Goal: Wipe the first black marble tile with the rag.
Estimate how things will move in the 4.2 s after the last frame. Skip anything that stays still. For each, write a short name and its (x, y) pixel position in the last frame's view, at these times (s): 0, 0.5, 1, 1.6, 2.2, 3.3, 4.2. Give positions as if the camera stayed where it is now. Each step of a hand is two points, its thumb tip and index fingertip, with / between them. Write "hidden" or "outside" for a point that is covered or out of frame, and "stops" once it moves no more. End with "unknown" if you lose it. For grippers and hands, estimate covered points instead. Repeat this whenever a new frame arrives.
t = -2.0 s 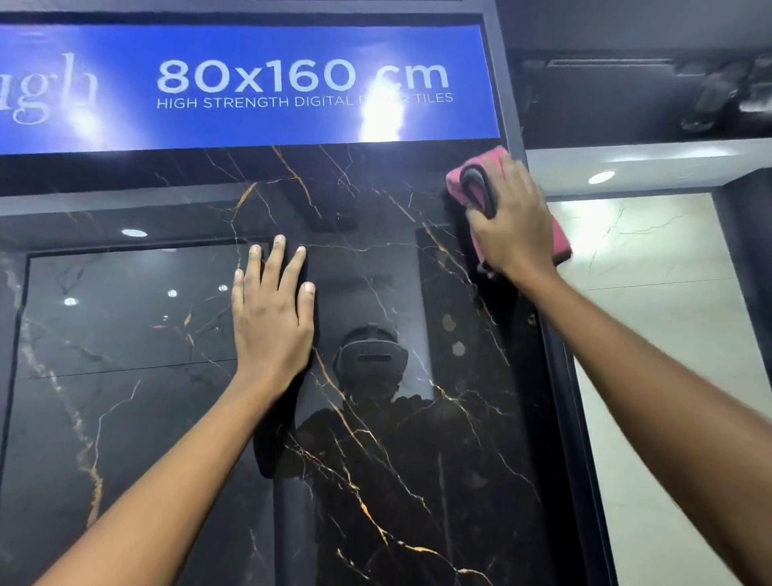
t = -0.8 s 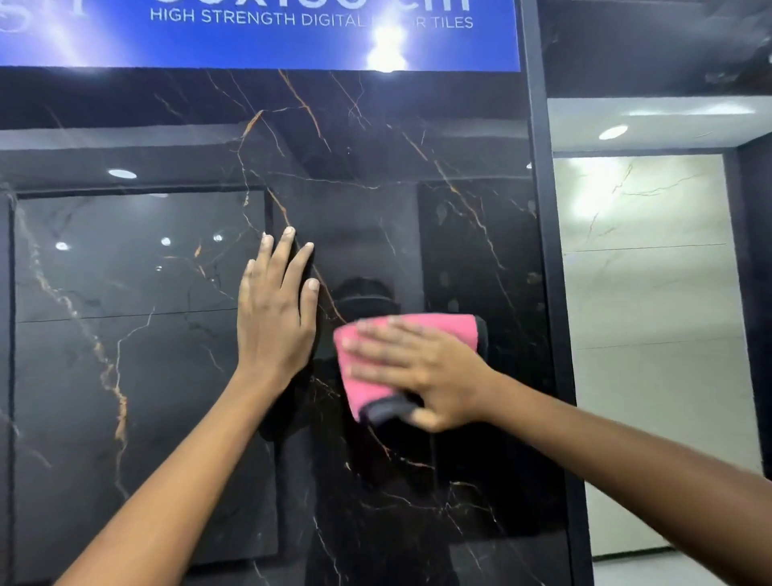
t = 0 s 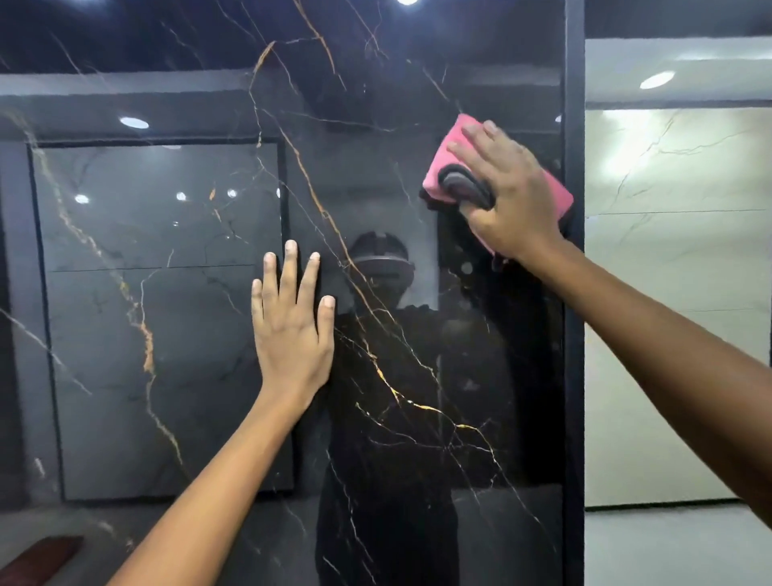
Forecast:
pink rag with dark trim: (492, 184) (513, 219) (547, 246) (530, 320) (431, 366) (463, 454) (502, 479)
left hand: (321, 293)/(306, 252) (335, 335)/(315, 292) (340, 365)/(320, 322) (343, 407)/(323, 364) (335, 451)/(324, 407) (318, 515)/(298, 471) (320, 557)/(304, 508)
right hand: (458, 204)/(448, 145) (468, 252)/(464, 199) (515, 249)/(528, 194) (490, 316)/(531, 268) (398, 387)/(393, 340) (435, 509)/(411, 472) (470, 502)/(472, 448)

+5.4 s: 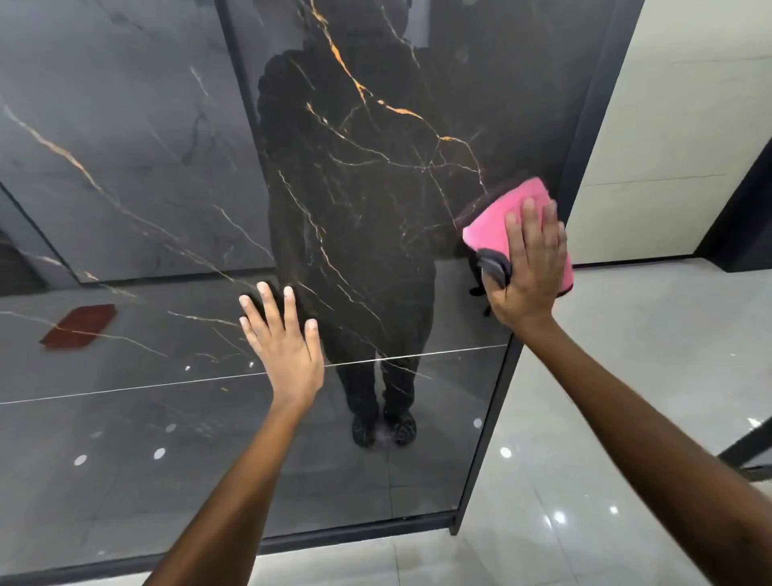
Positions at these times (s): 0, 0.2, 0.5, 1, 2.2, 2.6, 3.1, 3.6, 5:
pink rag with dark trim: (519, 239) (501, 329) (410, 347) (402, 352) outside outside outside outside outside
left hand: (306, 314)/(279, 282) (300, 322)/(278, 290) (305, 331)/(282, 301) (305, 335)/(283, 304) outside outside outside outside outside
right hand: (485, 248)/(518, 204) (468, 333)/(511, 293) (420, 363)/(392, 329) (407, 365)/(377, 335) outside outside outside outside outside

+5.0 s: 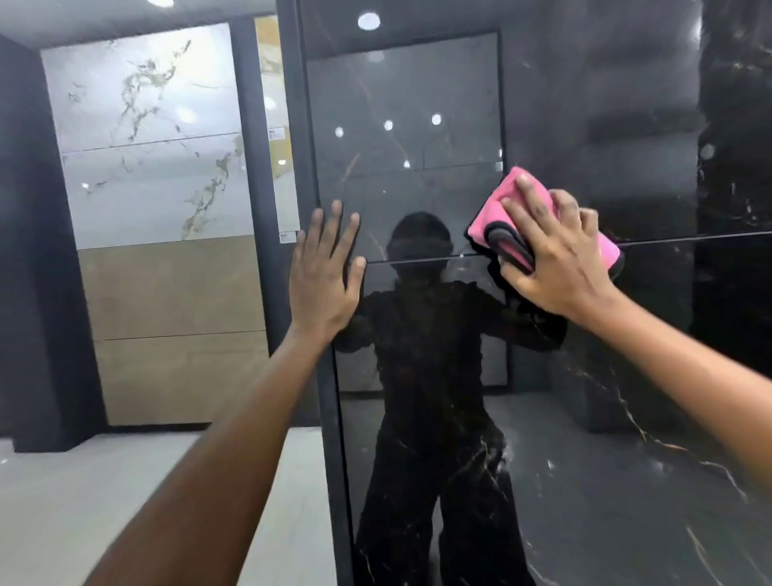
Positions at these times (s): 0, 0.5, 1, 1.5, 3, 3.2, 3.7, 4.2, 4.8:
pink rag with dark trim: (537, 230) (430, 387) (452, 309) (431, 299) (501, 339) (459, 528) (436, 547) (478, 559) outside
left hand: (358, 257)/(352, 214) (344, 260)/(346, 218) (341, 264)/(346, 221) (341, 264)/(346, 221) (364, 339)/(352, 296) (361, 339)/(351, 297) (365, 368)/(348, 326) (393, 457)/(402, 420) (387, 471)/(387, 430)
right hand: (503, 258)/(506, 200) (434, 381)/(401, 345) (441, 328)/(405, 294) (422, 325)/(387, 286) (479, 365)/(461, 311) (457, 555)/(411, 543) (445, 569)/(401, 550) (458, 583)/(426, 548) outside

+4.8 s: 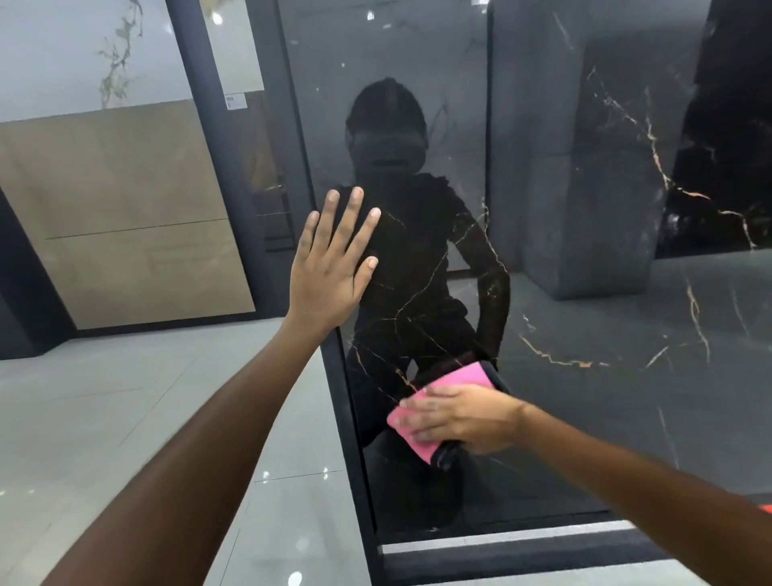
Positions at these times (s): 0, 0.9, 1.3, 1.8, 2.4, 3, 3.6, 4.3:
pink rag with dark trim: (444, 411) (496, 356) (496, 342) (456, 407) (462, 511) (409, 491) (417, 528) (500, 421)
left hand: (372, 248)/(369, 204) (379, 346)/(360, 311) (376, 357)/(358, 322) (380, 370)/(362, 336) (386, 407)/(383, 382) (389, 413)/(381, 382) (397, 420)/(383, 387) (407, 401)/(400, 372)
right hand: (456, 420)/(409, 419) (469, 403)/(450, 366) (461, 376)/(458, 346) (445, 415)/(431, 388) (480, 511)/(427, 502) (409, 503)/(372, 487) (433, 539)/(382, 529) (499, 419)/(473, 384)

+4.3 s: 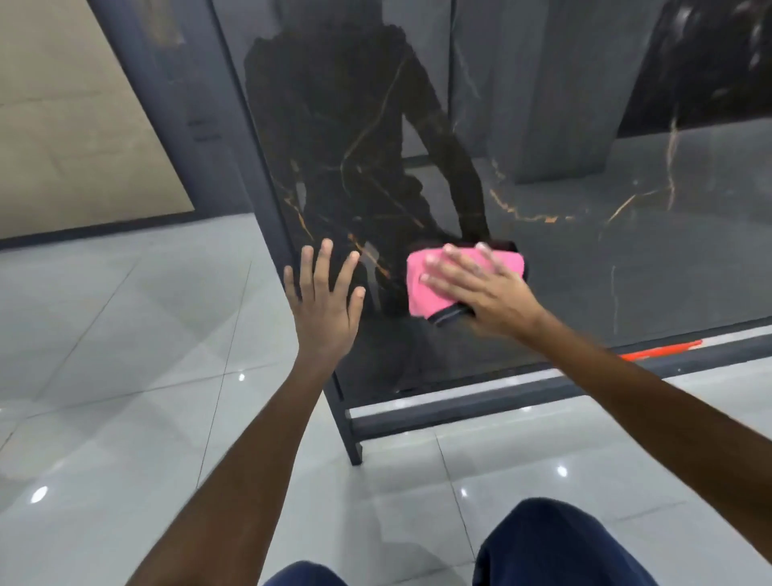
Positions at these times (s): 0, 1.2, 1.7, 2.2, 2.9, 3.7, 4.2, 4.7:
pink rag with dark trim: (461, 282) outside outside outside outside outside outside (583, 1)
left hand: (362, 268)/(352, 237) outside outside outside outside (398, 46)/outside (396, 57)/outside (382, 185)/(356, 129)
right hand: (459, 282)/(434, 245) outside outside outside (586, 38)/outside (540, 30)/outside (533, 34)/outside (561, 77)/outside

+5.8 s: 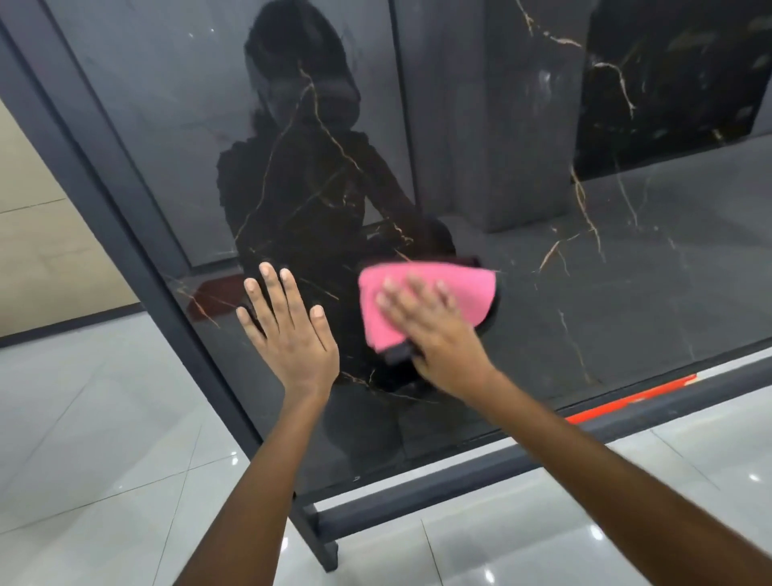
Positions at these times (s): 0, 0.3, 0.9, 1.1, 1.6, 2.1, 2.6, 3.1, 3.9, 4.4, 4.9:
pink rag with dark trim: (423, 306) (563, 202) (531, 225) (411, 341) (420, 390) (449, 425) (432, 408) (435, 447) (548, 351) (564, 402) (597, 348)
left hand: (306, 301)/(269, 267) (306, 304)/(272, 271) (307, 304)/(275, 272) (309, 306)/(272, 272) (339, 346)/(315, 309) (341, 362)/(320, 329) (341, 368)/(321, 336) (336, 367)/(318, 333) (396, 402)/(398, 366) (397, 392)/(395, 365) (400, 389)/(400, 357)
right hand: (427, 346)/(375, 311) (538, 238)/(575, 171) (498, 247)/(545, 188) (403, 367)/(374, 324) (443, 404)/(392, 387) (471, 438)/(414, 424) (453, 422)/(401, 410) (447, 455)/(396, 451) (531, 349)/(580, 332) (551, 387)/(592, 394) (576, 344)/(620, 328)

